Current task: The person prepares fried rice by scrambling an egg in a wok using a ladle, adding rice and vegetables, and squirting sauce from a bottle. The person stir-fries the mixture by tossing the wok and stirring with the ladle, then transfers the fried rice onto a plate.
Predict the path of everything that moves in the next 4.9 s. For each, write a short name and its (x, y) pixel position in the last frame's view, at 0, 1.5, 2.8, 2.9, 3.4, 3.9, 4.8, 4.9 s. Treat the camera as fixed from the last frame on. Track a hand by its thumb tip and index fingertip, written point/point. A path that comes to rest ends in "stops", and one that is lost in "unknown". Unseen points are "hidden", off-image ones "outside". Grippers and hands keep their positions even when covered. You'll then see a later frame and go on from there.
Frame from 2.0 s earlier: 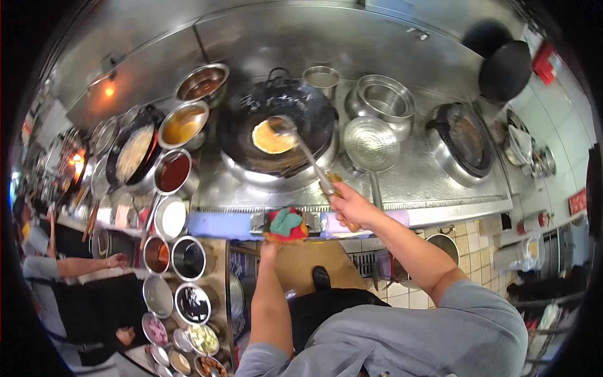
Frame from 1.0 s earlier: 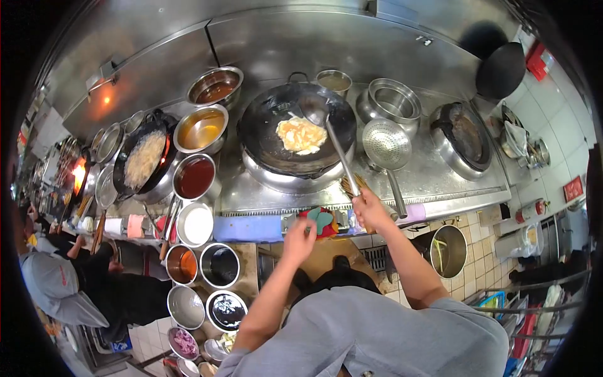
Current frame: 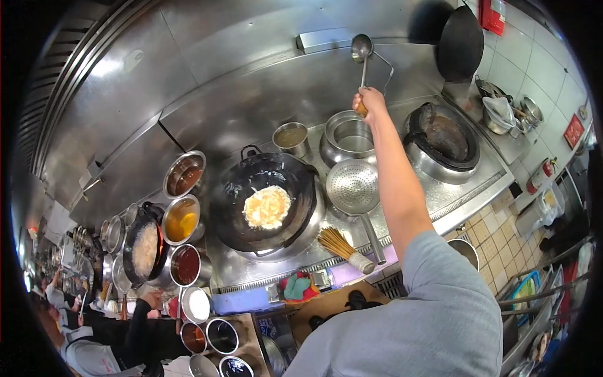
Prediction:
steel ladle with wooden handle: (364, 72) (283, 219) (286, 216) (280, 230) (285, 241) (289, 237) (277, 236) (289, 236)
steel swivel faucet: (390, 66) (388, 79) stops
left hand: (302, 356)/(305, 356) (276, 248)/(273, 248) (300, 342)/(301, 340) (300, 340)/(300, 337) (300, 346)/(300, 342) (294, 342)/(295, 338) (294, 339)/(290, 334) (287, 332)/(284, 327)
right hand: (358, 88)/(360, 89) (299, 240)/(298, 236) (315, 237)/(309, 220) (314, 249)/(309, 234) (327, 259)/(321, 244) (331, 255)/(323, 242) (315, 260)/(309, 245) (337, 258)/(330, 243)

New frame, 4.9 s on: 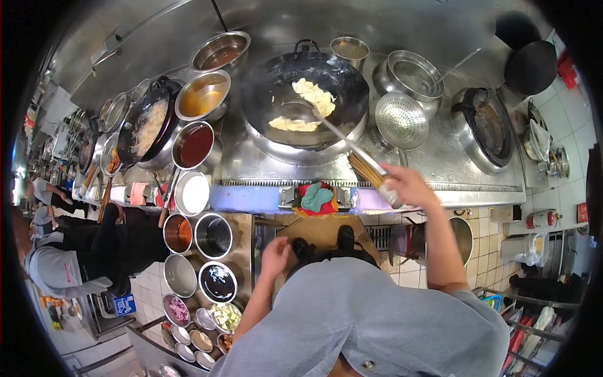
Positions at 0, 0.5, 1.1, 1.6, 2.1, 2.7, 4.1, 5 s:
steel ladle with wooden handle: (341, 137) (339, 142) (364, 150) (350, 132) (347, 138) (355, 136) (324, 135) (340, 104)
black wok with loop handles: (305, 98) (306, 98) (304, 121) (301, 114) (304, 103) (304, 98) (305, 99) (308, 116)
left hand: (289, 246)/(286, 240) (321, 145)/(316, 144) (343, 148)/(335, 148) (338, 170)/(330, 173) (340, 156)/(333, 158) (328, 149)/(322, 147) (319, 144)/(316, 146) (337, 189)/(332, 191)
right hand: (386, 178)/(381, 160) (377, 183)/(372, 163) (431, 186)/(414, 162) (407, 175)/(397, 152) (401, 169)/(386, 150) (408, 180)/(403, 159) (369, 182)/(361, 159) (383, 154)/(377, 132)

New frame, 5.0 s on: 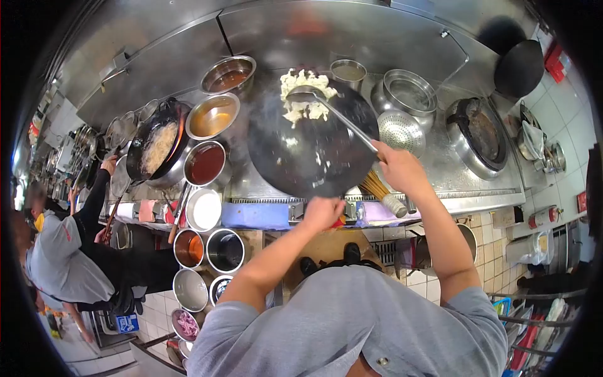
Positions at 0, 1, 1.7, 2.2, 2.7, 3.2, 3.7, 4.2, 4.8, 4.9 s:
steel ladle with wooden handle: (345, 121) (358, 144) (323, 131) (325, 134) (345, 123) (359, 130) hidden hidden (329, 95) (338, 94)
black wok with loop handles: (313, 136) (314, 131) (309, 116) (308, 121) stops
steel bowl for rice and vegetables: hidden hidden hidden hidden hidden outside outside outside (320, 348) (312, 332)
left hand: (344, 200)/(339, 203) (350, 179)/(341, 184) (330, 160)/(324, 162) (335, 178)/(329, 169) (362, 246)/(350, 234) (347, 251)/(347, 249) outside outside (342, 365)/(333, 365) (332, 356)/(324, 355)
right hand: (385, 163)/(378, 144) (410, 194)/(402, 174) (350, 171)/(351, 156) (349, 171)/(348, 159) (389, 159)/(380, 141) (382, 150)/(383, 153) (323, 103)/(333, 108) (313, 89)/(313, 94) (362, 120)/(351, 120) (372, 122)/(359, 121)

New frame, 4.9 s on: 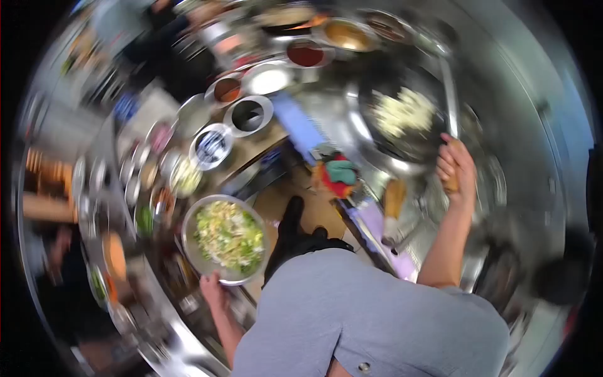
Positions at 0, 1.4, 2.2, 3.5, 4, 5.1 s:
steel ladle with wooden handle: (449, 99) (490, 143) (408, 157) hidden (474, 167) (469, 150)
steel bowl for rice and vegetables: (225, 239) (385, 34) (161, 320) outside hidden hidden
sauce squeeze bottle with red cap: hidden hidden hidden hidden (340, 66) (388, 66)
left hand: (215, 273)/(211, 265) (351, 34)/(349, 29) (185, 338)/(185, 336) unknown
right hand: (451, 145)/(442, 135) (485, 216)/(486, 193) (421, 181)/(414, 186) unknown

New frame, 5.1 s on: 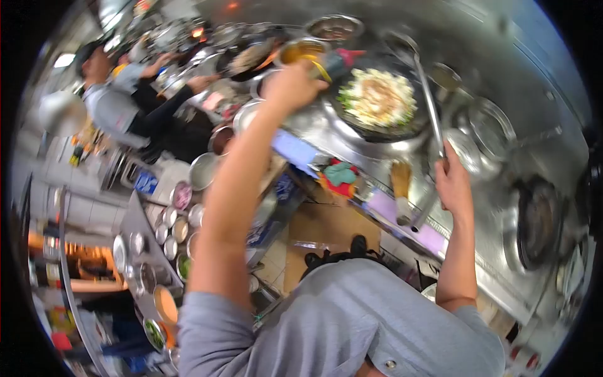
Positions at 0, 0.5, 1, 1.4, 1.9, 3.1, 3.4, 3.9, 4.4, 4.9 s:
steel ladle with wooden handle: (429, 102) (400, 122) (386, 113) (372, 105) (401, 122) (370, 115) (366, 145) (378, 103) (390, 115) (398, 101)
black wok with loop handles: (379, 94) (379, 94) (379, 94) (379, 94) (382, 98) (374, 109) (364, 113) (377, 101) (380, 91) (380, 91)
sauce squeeze bottle with red cap: (320, 70) (60, 278) hidden hidden hidden hidden hidden hidden hidden hidden
orange cloth: (333, 197) (333, 197) (333, 197) hidden hidden hidden hidden hidden (334, 193) (323, 204)
left hand: (322, 84)/(309, 69) (56, 264)/(54, 261) unknown
right hand: (438, 164)/(444, 143) (408, 147)/(407, 135) (436, 138)/(433, 130) (393, 141)/(389, 120) (413, 158)/(416, 143) (377, 167)/(385, 139) (386, 203)/(386, 170) (381, 154)/(381, 134) (434, 139)/(422, 131) (434, 78)/(441, 80)

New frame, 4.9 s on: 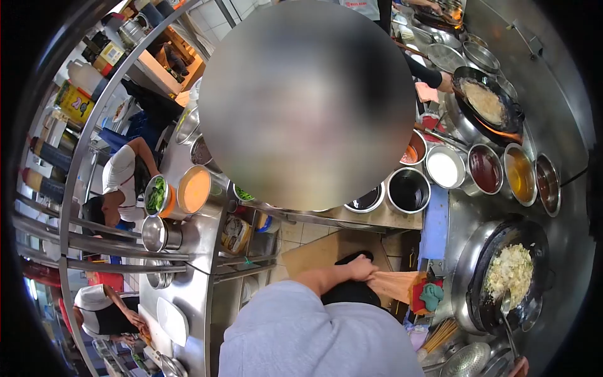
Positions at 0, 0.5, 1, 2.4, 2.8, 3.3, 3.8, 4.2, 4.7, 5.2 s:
steel ladle with wooden handle: (508, 330) (534, 329) (543, 321) (543, 317) (539, 306) (533, 322) (546, 309) (548, 320) (545, 320) (542, 320)
left hand: (374, 278)/(376, 270) (376, 269)/(385, 259) (480, 300)/(479, 292) (479, 308)/(481, 304) (478, 305)/(480, 303) (476, 305)/(474, 299) stops

